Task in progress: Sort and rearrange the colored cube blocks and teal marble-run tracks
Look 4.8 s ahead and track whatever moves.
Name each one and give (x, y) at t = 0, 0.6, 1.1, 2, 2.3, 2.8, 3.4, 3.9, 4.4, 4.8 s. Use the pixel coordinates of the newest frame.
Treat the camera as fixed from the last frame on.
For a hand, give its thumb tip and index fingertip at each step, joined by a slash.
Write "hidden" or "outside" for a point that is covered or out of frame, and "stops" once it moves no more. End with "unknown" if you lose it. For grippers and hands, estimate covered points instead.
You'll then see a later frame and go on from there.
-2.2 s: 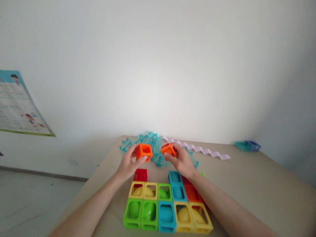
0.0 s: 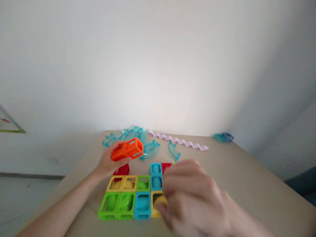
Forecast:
orange cube block: (120, 152) (136, 163) (138, 163) (137, 161) (138, 160) (138, 160) stops
orange cube block: (134, 148) (151, 163) (153, 163) (152, 160) (152, 160) (151, 160) (151, 158) stops
orange cube block: (168, 182) (168, 182) (168, 182) (168, 182) (170, 185) (170, 184) (170, 168) (171, 174) (170, 177) (170, 171)
red cube block: (166, 168) (166, 168) (164, 169) (143, 172) stops
red cube block: (181, 187) (181, 187) (181, 187) (181, 187) (181, 187) (184, 189) (170, 181) (166, 183) (168, 187) (165, 185)
left hand: (129, 156)/(127, 146) (145, 170)/(146, 158) (146, 172)/(146, 160) (147, 168)/(145, 156) (147, 167)/(146, 157) (147, 167)/(145, 157) stops

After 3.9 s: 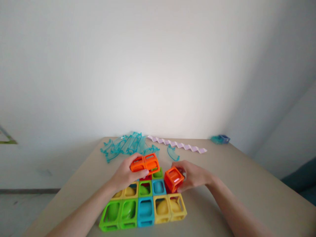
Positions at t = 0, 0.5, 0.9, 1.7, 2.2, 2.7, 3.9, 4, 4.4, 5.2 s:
orange cube block: (138, 165) (138, 164) (138, 164) (137, 163) (139, 169) (138, 173) (139, 169) stops
orange cube block: (152, 163) (152, 163) (152, 163) (150, 161) (153, 168) (153, 172) (153, 169) stops
orange cube block: (174, 178) (173, 181) (173, 176) (166, 162) (167, 168) (168, 172) (167, 170) (167, 170) (167, 171) (166, 168)
left hand: (148, 171)/(145, 162) (148, 171)/(146, 162) (148, 171)/(145, 162) (145, 170)/(143, 156) (147, 177)/(147, 161) (147, 181)/(148, 164) (146, 178)/(145, 162) stops
right hand: (180, 194)/(175, 176) (182, 202)/(180, 178) (179, 193)/(173, 179) (167, 169)/(167, 159) (163, 179)/(163, 157) (160, 184)/(160, 165) (160, 181)/(162, 161) (160, 181)/(162, 161) (160, 181)/(162, 163) (162, 179)/(164, 159)

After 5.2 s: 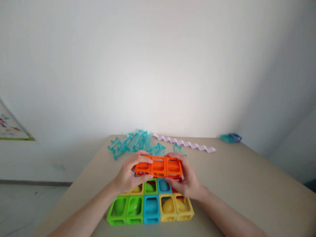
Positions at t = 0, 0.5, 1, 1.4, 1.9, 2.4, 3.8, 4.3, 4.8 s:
orange cube block: (143, 167) (143, 167) (143, 169) (143, 171) (143, 165) (143, 168) (143, 171) (148, 164) (185, 156)
orange cube block: (158, 167) (159, 167) (159, 170) (158, 171) (158, 165) (158, 169) (158, 170) (162, 163) (197, 157)
orange cube block: (173, 168) (174, 169) (174, 171) (174, 174) (172, 166) (173, 170) (173, 171) (172, 162) (200, 166)
left hand: (151, 177)/(152, 163) (150, 177)/(152, 166) (152, 180)/(152, 162) (153, 182)/(154, 164) (150, 175)/(148, 155) (151, 177)/(151, 170) (153, 181)/(153, 163) (150, 171)/(149, 158) (150, 166)/(149, 151)
right hand: (168, 178)/(171, 159) (167, 180)/(170, 160) (167, 181)/(168, 162) (166, 183)/(164, 165) (168, 180)/(167, 159) (166, 179)/(167, 163) (166, 181)/(164, 163) (166, 171)/(163, 155) (200, 160)/(191, 150)

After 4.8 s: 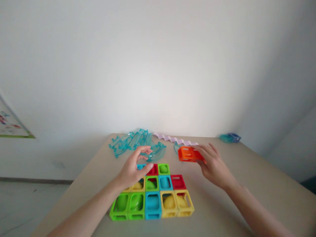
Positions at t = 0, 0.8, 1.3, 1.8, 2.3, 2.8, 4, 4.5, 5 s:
orange cube block: (186, 154) (215, 169) stops
orange cube block: (198, 155) (216, 163) (228, 169) stops
orange cube block: (200, 164) (241, 170) stops
blue cube block: (141, 168) (141, 168) (141, 168) (141, 168) (141, 168) (141, 168) (140, 169) (140, 167) (137, 162)
left hand: (151, 164)/(150, 148) (150, 160)/(151, 152) (130, 157)/(130, 160) (135, 162)/(138, 165) (136, 164)/(138, 167) (136, 164)/(138, 168) (140, 160)/(141, 166) (141, 169)/(139, 167) (137, 163)/(138, 159)
right hand: (200, 158)/(191, 148) (207, 167)/(196, 157) (141, 169)/(144, 168) (151, 160)/(148, 159) (165, 179)/(165, 177) (148, 167)/(146, 162) (142, 170)/(143, 167) (144, 169)/(142, 162) (152, 169)/(140, 154)

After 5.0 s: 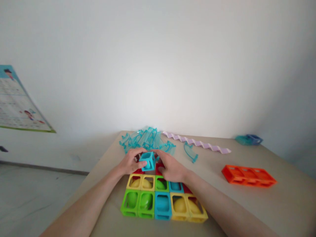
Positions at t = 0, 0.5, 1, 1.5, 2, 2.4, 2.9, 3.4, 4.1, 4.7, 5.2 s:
blue cube block: (148, 161) (148, 156) (149, 159) (148, 157) (148, 158) (147, 159) (144, 155) (145, 153) (142, 156) (143, 158) (141, 158)
blue cube block: (176, 186) (176, 186) (176, 186) (173, 185) (174, 185) (170, 160) (158, 152) (159, 151) (157, 155) (157, 159) (155, 160)
red cube block: (160, 169) (162, 169) (151, 171) (147, 169) stops
green cube block: hidden (173, 170) (163, 169) (159, 167) stops
left hand: (147, 162)/(147, 158) (143, 154)/(145, 151) (147, 161)/(149, 154) (147, 159)/(148, 154) (147, 160)/(147, 154) (146, 161)/(147, 154) (147, 161)/(145, 150) (146, 154)/(146, 142) (151, 165)/(148, 148) (150, 167)/(150, 151) (149, 168)/(149, 151)
right hand: (162, 169)/(150, 153) (177, 171)/(172, 168) (167, 172)/(167, 167) (171, 194)/(182, 182) (171, 192)/(179, 183) (168, 166)/(178, 167) (156, 155)/(159, 154) (165, 158)/(163, 156) (156, 164)/(161, 150) (154, 168)/(155, 151) (152, 168)/(154, 151)

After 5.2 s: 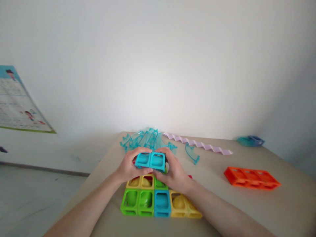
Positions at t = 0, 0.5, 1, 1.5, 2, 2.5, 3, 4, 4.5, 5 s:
blue cube block: (143, 160) (143, 160) (143, 160) (128, 163) (135, 179) (136, 157) (140, 154) (140, 158) (142, 159) (140, 160)
blue cube block: (157, 161) (157, 161) (157, 161) (125, 180) (132, 201) (150, 154) (153, 155) (154, 156) (155, 157) (154, 159)
blue cube block: (162, 203) (158, 209) (156, 207) (155, 205) (158, 206) (167, 162) (167, 155) (168, 156) (169, 155) (169, 160)
red cube block: (150, 171) (150, 171) (150, 171) (150, 171) (150, 164) (152, 167) (152, 167) (152, 167) hidden hidden
left hand: (151, 169)/(151, 152) (150, 164)/(150, 151) (150, 164)/(150, 151) (127, 164)/(140, 164) (126, 181)/(146, 184) (136, 152)/(144, 147) (148, 158)/(144, 146) (147, 166)/(143, 151) (148, 166)/(148, 153) (148, 168)/(147, 153)
right hand: (154, 170)/(156, 153) (158, 218)/(164, 213) (158, 215)/(160, 211) (157, 212)/(159, 206) (156, 205)/(164, 202) (172, 150)/(167, 159) (163, 152)/(166, 149) (161, 154)/(164, 147) (160, 160)/(163, 148) (160, 169)/(160, 155)

